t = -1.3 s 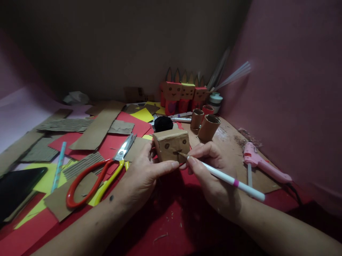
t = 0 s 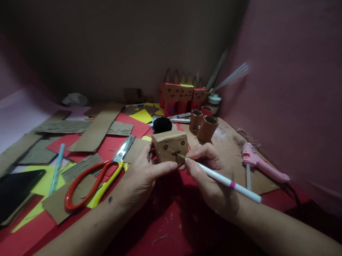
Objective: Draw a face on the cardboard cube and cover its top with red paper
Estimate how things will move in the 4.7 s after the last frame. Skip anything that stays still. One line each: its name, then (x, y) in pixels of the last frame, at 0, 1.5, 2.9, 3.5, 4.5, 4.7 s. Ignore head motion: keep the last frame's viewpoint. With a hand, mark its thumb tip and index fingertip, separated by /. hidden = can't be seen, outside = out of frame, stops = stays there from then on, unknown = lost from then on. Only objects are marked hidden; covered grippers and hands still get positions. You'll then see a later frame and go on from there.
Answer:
cardboard cube with a drawn face: (170, 148) (163, 137) (166, 138) (168, 139) (169, 137) (170, 136)
white dual-tip marker: (218, 177) (240, 131) (220, 157) (214, 162) stops
white marker cap for the pink tip: (248, 193) (270, 142) (245, 168) (239, 174) stops
left hand: (182, 160)/(172, 138) (171, 149)/(163, 132) (170, 154)/(165, 136) stops
right hand: (188, 160)/(192, 165) (204, 124)/(206, 120) (194, 149)/(195, 149) (189, 155)/(189, 152) (188, 156)/(189, 154) (189, 158)/(190, 155)

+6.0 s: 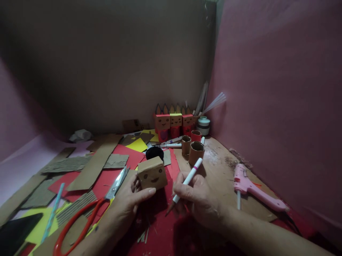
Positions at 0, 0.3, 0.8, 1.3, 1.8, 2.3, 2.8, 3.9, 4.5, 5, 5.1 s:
cardboard cube with a drawn face: (152, 174) (153, 175) (170, 188) (173, 194) stops
white dual-tip marker: (185, 184) (184, 181) (207, 164) (204, 166) (200, 169) (197, 174) (198, 195) (187, 201) (191, 255) (201, 214) (205, 218)
white marker cap for the brown tip: hidden hidden hidden (145, 189) (147, 191) (148, 191) hidden (155, 204) outside (225, 205) (230, 207)
white marker cap for the pink tip: (199, 163) (197, 162) (222, 153) (219, 155) (218, 160) (219, 167) (223, 196) (212, 198) (170, 204) (172, 232) (172, 238)
left hand: (158, 186)/(154, 168) (159, 187)/(154, 169) (177, 207)/(167, 175) (147, 197)/(149, 175) (153, 185)/(145, 190) (153, 195)/(156, 187) unknown
right hand: (172, 185)/(178, 195) (172, 183)/(179, 190) (199, 162)/(204, 171) (195, 166)/(198, 171) (186, 170)/(191, 172) (184, 176)/(186, 177) (178, 194)/(177, 193) (168, 204)/(171, 203) (172, 227)/(192, 246) (183, 223)/(176, 215) (183, 244)/(175, 216)

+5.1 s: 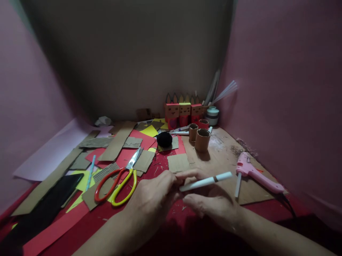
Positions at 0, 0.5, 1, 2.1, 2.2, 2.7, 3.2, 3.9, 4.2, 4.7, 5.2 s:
cardboard cube with a drawn face: (178, 165) (178, 165) (178, 165) (170, 156) (170, 158) (172, 160) (173, 161) stops
white dual-tip marker: (202, 183) (209, 201) (202, 159) (201, 164) (200, 171) (201, 186) (200, 187) (203, 189) (201, 193) (199, 192) (198, 191)
white marker cap for the brown tip: (224, 176) (236, 192) (214, 170) (223, 171) (222, 180) (223, 197) (220, 198) (224, 200) (223, 207) (218, 205) (217, 204)
white marker cap for the pink tip: (175, 192) (175, 212) hidden hidden hidden hidden (151, 162) stops
left hand: (180, 189)/(178, 193) (181, 218)/(167, 239) (160, 175)/(162, 161) (173, 165)/(172, 154) (174, 168)/(172, 158) (175, 172)/(171, 157) (175, 173)/(171, 159) (175, 176)/(172, 159) (175, 178)/(174, 160) stops
right hand: (183, 193)/(178, 180) (193, 192)/(207, 222) (185, 174)/(186, 155) (183, 160)/(182, 156) (178, 166)/(180, 164) (175, 173)/(179, 177) (176, 174)/(179, 179) (180, 179)/(179, 182) (180, 181)/(178, 182) (178, 178)/(178, 181) (178, 177)/(178, 181)

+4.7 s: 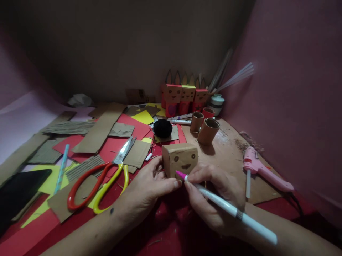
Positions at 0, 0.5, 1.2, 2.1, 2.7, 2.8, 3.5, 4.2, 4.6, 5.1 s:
white dual-tip marker: (223, 204) (221, 203) (219, 197) (221, 201) (220, 197) (221, 198) (223, 203) (222, 200) (225, 201) (224, 204)
white marker cap for the brown tip: (260, 230) (256, 226) (251, 219) (254, 222) (253, 219) (254, 220) (257, 223) (255, 222) (260, 223) (258, 226)
right hand: (189, 182)/(192, 188) (188, 180)/(190, 186) (187, 175)/(190, 180) (188, 179)/(192, 187) (188, 176)/(192, 181) (189, 176)/(193, 181) (191, 180)/(194, 188) (189, 176)/(192, 182) (192, 177)/(195, 185) (190, 180)/(193, 189)

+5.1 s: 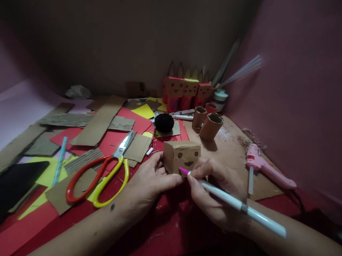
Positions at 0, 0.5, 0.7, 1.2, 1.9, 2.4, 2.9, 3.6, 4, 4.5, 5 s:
white dual-tip marker: (229, 200) (227, 198) (228, 196) (231, 198) (230, 196) (229, 197) (229, 197) (232, 196) (236, 195) (226, 194) (238, 187)
white marker cap for the brown tip: (267, 223) (264, 221) (265, 219) (268, 221) (266, 219) (265, 218) (267, 219) (271, 218) (276, 216) (261, 216) (278, 206)
left hand: (187, 177)/(181, 155) (186, 178)/(181, 155) (187, 177)/(182, 155) (187, 178)/(181, 156) (187, 178)/(180, 155) (187, 177)/(181, 156) (186, 177)/(180, 154) (187, 176)/(181, 154) (186, 175)/(182, 155) (187, 176)/(181, 154) (184, 172)/(177, 147)
right hand: (193, 175)/(197, 184) (192, 175)/(195, 182) (192, 172)/(196, 180) (192, 175)/(198, 183) (193, 172)/(198, 180) (191, 175)/(197, 182) (192, 174)/(197, 182) (193, 172)/(199, 179) (194, 171)/(201, 178) (191, 171)/(194, 176) (198, 168)/(204, 176)

